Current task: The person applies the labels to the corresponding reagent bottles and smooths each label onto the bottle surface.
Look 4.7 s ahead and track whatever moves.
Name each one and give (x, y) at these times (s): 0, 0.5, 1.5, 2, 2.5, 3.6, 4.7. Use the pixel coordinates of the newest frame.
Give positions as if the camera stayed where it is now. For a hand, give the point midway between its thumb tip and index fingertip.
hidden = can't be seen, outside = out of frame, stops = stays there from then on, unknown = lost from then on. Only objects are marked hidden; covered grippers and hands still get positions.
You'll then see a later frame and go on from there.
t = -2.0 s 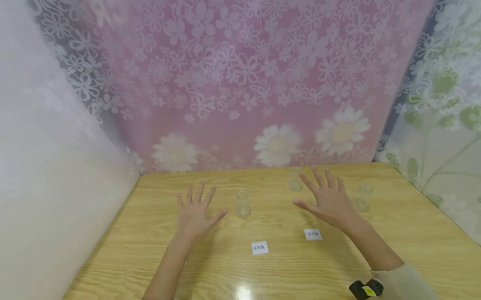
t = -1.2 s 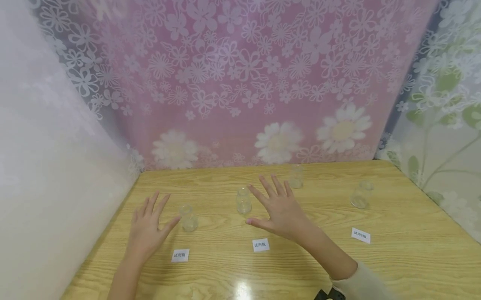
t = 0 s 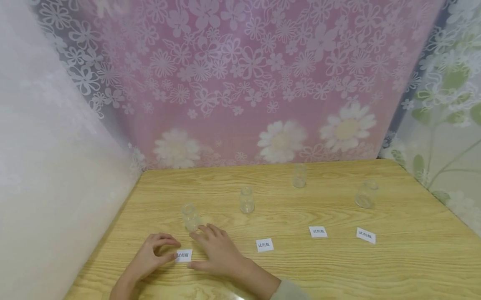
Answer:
white printed label: (183, 255) (184, 255) (187, 250) (190, 244) (195, 241) stops
left hand: (185, 250) (186, 254) (189, 250) (193, 244) (193, 238) (193, 239) (198, 240)
right hand: (195, 247) (192, 253) (197, 249) (199, 243) (205, 238) (205, 237) (199, 239)

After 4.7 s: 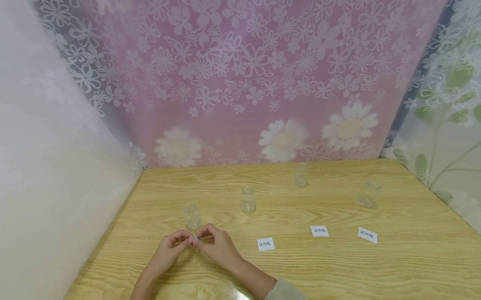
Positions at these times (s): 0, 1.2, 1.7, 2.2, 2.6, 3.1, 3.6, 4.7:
white label backing paper: hidden hidden (188, 237) (184, 235) (177, 237) stops
left hand: (199, 238) (195, 235) (189, 231) (183, 228) (176, 229) stops
right hand: (200, 238) (204, 237) (204, 237) (207, 237) stops

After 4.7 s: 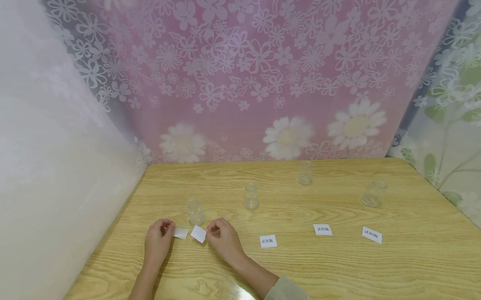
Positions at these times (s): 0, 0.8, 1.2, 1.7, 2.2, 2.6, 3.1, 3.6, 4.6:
white printed label: (198, 234) (203, 229) (203, 230) (204, 228) (202, 228) (197, 225) (196, 221) stops
left hand: (180, 223) (208, 234) (208, 233) (205, 230) (201, 226) (197, 224) (195, 223) (195, 221) (195, 219)
right hand: (213, 232) (213, 230) (210, 228) (216, 223) (214, 225) (210, 224) (208, 221) (207, 220) (207, 217)

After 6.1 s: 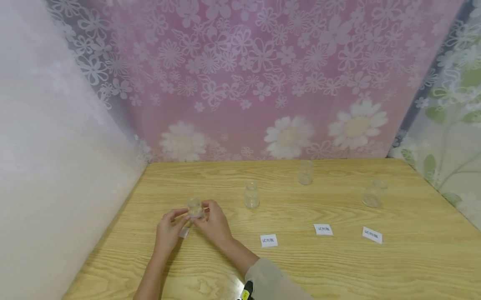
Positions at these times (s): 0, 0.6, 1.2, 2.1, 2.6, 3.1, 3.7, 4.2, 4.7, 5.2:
left hand: (194, 213) (194, 213) (194, 214) (195, 215) (195, 215) (195, 215) (191, 212) (217, 201) (250, 192) (254, 193)
right hand: (202, 211) (204, 211) (207, 211) (202, 215) (206, 213) (207, 211) (217, 211) (252, 200) (266, 192) (263, 193)

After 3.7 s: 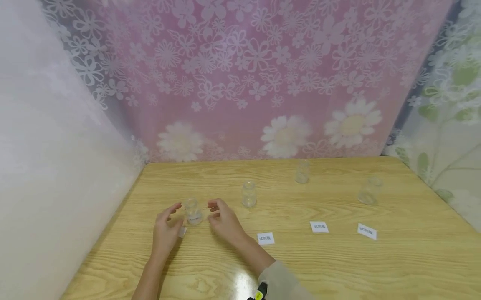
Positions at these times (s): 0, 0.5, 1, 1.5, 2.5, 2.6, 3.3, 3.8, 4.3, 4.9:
small clear glass bottle: (249, 194) (249, 194) (249, 194) (249, 194) (255, 200) stops
white printed label: (265, 238) (265, 238) (265, 238) (265, 238) (265, 238) (265, 238) (265, 238) (265, 239) (259, 226) (259, 227)
left hand: (188, 211) (214, 200) (247, 191) (251, 192) (256, 198) (256, 199) (257, 212) (267, 238) (260, 226) (261, 227)
right hand: (214, 210) (248, 199) (263, 191) (260, 192) (264, 198) (265, 199) (274, 217) (275, 238) (268, 227) (268, 226)

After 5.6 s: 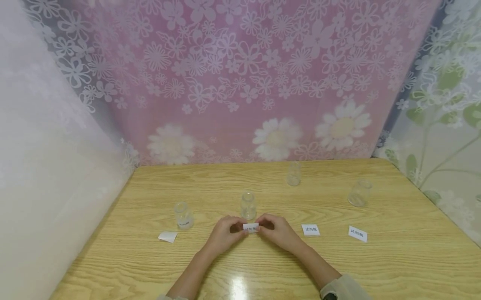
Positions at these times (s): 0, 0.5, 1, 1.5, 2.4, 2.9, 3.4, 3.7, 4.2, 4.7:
white printed label: (250, 227) (254, 226) (254, 227) (254, 229) (253, 229) (251, 226) (252, 225) (252, 225) (252, 223) (256, 219)
left hand: (253, 229) (252, 224) (253, 226) (254, 227) (256, 229) (251, 224) (247, 219) (245, 218) (238, 213) (239, 219)
right hand: (260, 226) (263, 220) (263, 219) (261, 224) (259, 228) (261, 224) (261, 224) (261, 224) (264, 221) (269, 217)

